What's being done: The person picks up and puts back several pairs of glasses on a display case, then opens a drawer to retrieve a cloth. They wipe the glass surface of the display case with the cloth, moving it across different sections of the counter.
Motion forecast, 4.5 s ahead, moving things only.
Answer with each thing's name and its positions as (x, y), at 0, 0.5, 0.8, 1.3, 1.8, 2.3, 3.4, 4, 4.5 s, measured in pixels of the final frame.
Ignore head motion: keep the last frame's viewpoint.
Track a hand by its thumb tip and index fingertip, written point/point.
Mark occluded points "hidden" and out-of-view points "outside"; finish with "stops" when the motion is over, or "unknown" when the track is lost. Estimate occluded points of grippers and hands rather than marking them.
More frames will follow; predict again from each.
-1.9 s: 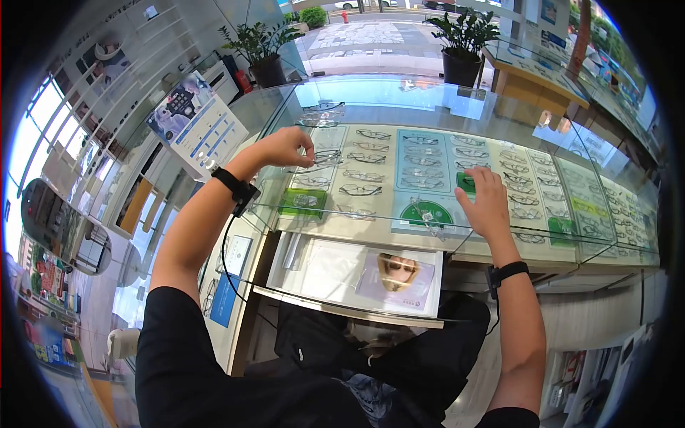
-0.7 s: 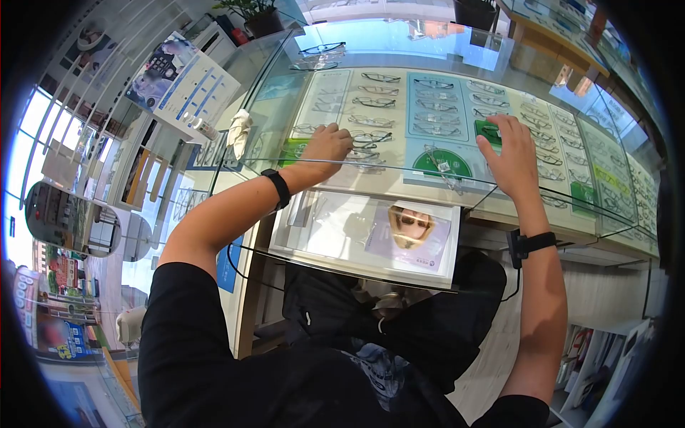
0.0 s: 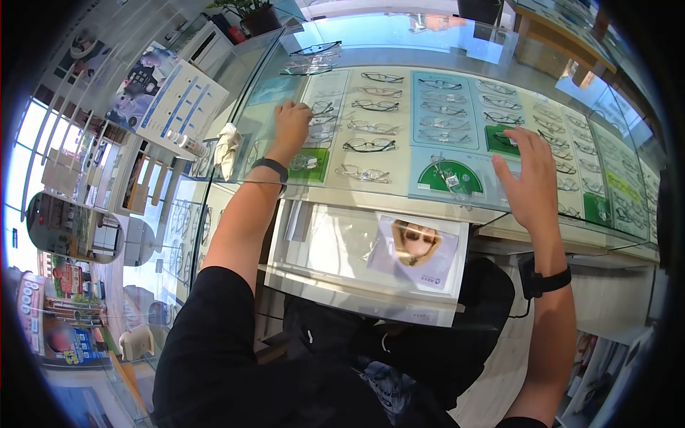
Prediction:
left hand: (308, 118)/(313, 117) (304, 117)/(309, 117) (306, 118)/(311, 109) (318, 120)/(314, 108) (319, 118)/(315, 109) (324, 119)/(316, 105) (233, 206)/(246, 192) (209, 245)/(183, 224) (207, 248)/(177, 224)
right hand: (502, 158)/(512, 135) (501, 158)/(510, 132) (501, 159)/(509, 131) (502, 159)/(509, 131) (502, 158)/(509, 130) (501, 159)/(509, 132) (499, 161)/(508, 137) (320, 65)/(329, 56) (307, 71)/(314, 63)

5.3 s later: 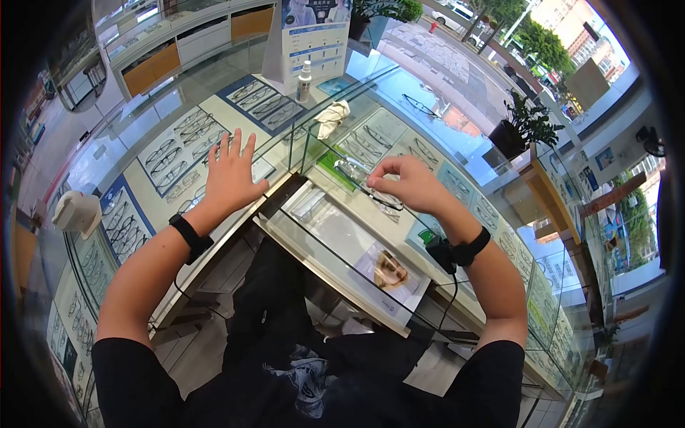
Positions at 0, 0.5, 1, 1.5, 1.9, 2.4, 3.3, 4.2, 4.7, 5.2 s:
clear-framed glasses: (359, 174) (349, 187) (381, 137) (391, 120) (385, 121) (380, 125) stops
left hand: (257, 182)/(250, 135) (249, 192)/(259, 139) (256, 193)/(260, 138) stops
right hand: (373, 182)/(377, 184) (355, 200)/(357, 201) (384, 146)/(386, 146) (396, 125)/(397, 127) (391, 124)/(391, 124) (387, 131)/(387, 129) (369, 143)/(370, 142) (367, 145)/(371, 145) (372, 142)/(371, 142) (372, 142)/(372, 142)

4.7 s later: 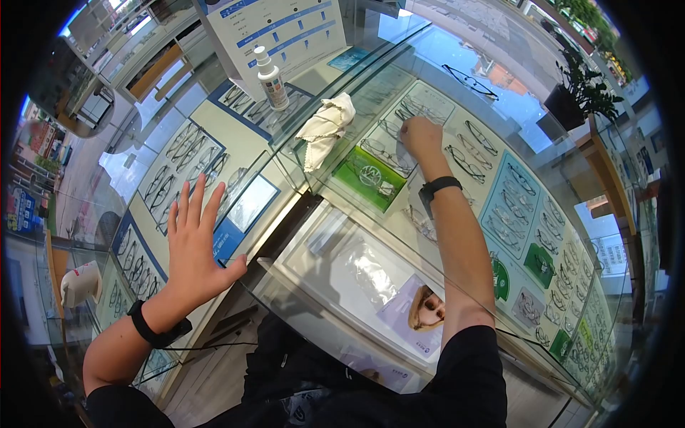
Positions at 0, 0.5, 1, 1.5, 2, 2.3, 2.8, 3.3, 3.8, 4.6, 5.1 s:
right hand: (407, 134)/(406, 134) (407, 134)/(408, 135) (421, 121)/(422, 124) (415, 124)/(415, 125) (420, 125)/(423, 121) (421, 126)/(423, 121) (419, 126)/(419, 125) (423, 117)/(427, 120) (449, 176)/(449, 177) (445, 209)/(445, 211) (442, 208)/(446, 210)

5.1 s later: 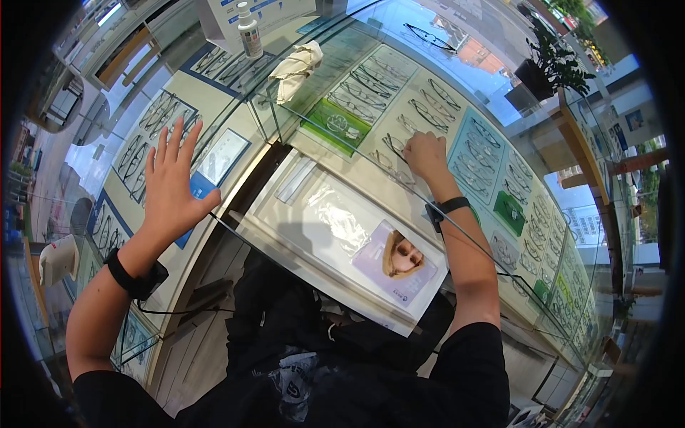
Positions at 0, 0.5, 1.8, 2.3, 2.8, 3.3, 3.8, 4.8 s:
black-framed glasses: (431, 37) (431, 37) (429, 30) (309, 190) (375, 112) (402, 56) (398, 56) (393, 56)
right hand: (407, 153)/(412, 155) (382, 170)/(384, 171) (434, 44)/(438, 41) (339, 231)/(344, 176) (351, 136)/(381, 108) (379, 67)/(410, 57) unknown

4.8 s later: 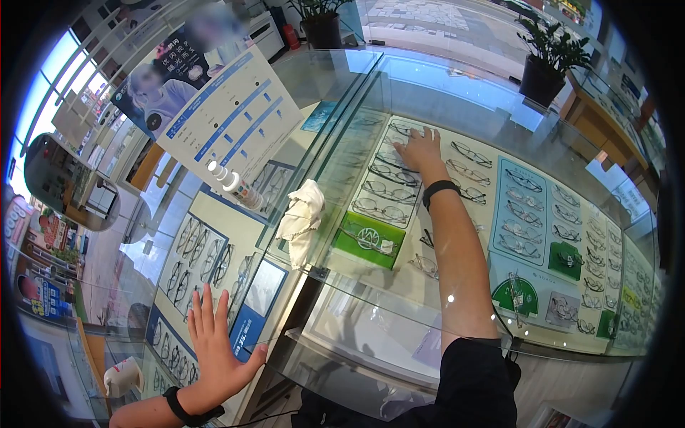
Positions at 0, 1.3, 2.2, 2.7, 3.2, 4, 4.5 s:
rimless glasses with tag: (516, 297) (516, 297) (516, 297) (515, 304) (509, 290) (511, 302) (516, 338)
left hand: (259, 348)/(222, 295) (271, 375)/(226, 299) (328, 358)/(316, 334) (335, 389)/(315, 373) (331, 394)/(306, 383) (334, 391)/(306, 383) (337, 386)/(307, 375)
right hand: (395, 144)/(411, 138) (433, 406)/(438, 406) (527, 427)/(533, 413) (512, 352)/(515, 334) (512, 312)/(517, 307) (514, 320)/(521, 309) (517, 373)/(512, 364)

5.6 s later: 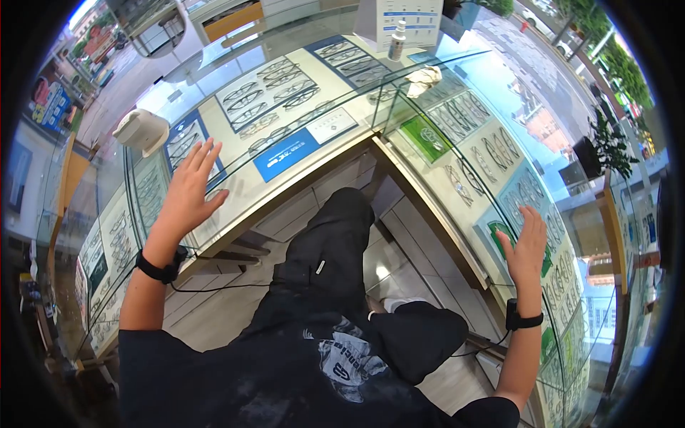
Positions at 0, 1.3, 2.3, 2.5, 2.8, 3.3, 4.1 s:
left hand: (225, 191)/(222, 143) (207, 184)/(197, 137) (182, 265)/(175, 250) (208, 300)/(203, 300) (244, 317)/(240, 320) (197, 350)/(197, 350) (149, 223)/(128, 205)
right hand: (502, 235)/(524, 207) (504, 231)/(530, 201) (431, 247)/(429, 230) (383, 255)/(391, 244) (361, 257)/(372, 254) (366, 289)/(375, 280) (316, 212)/(307, 189)

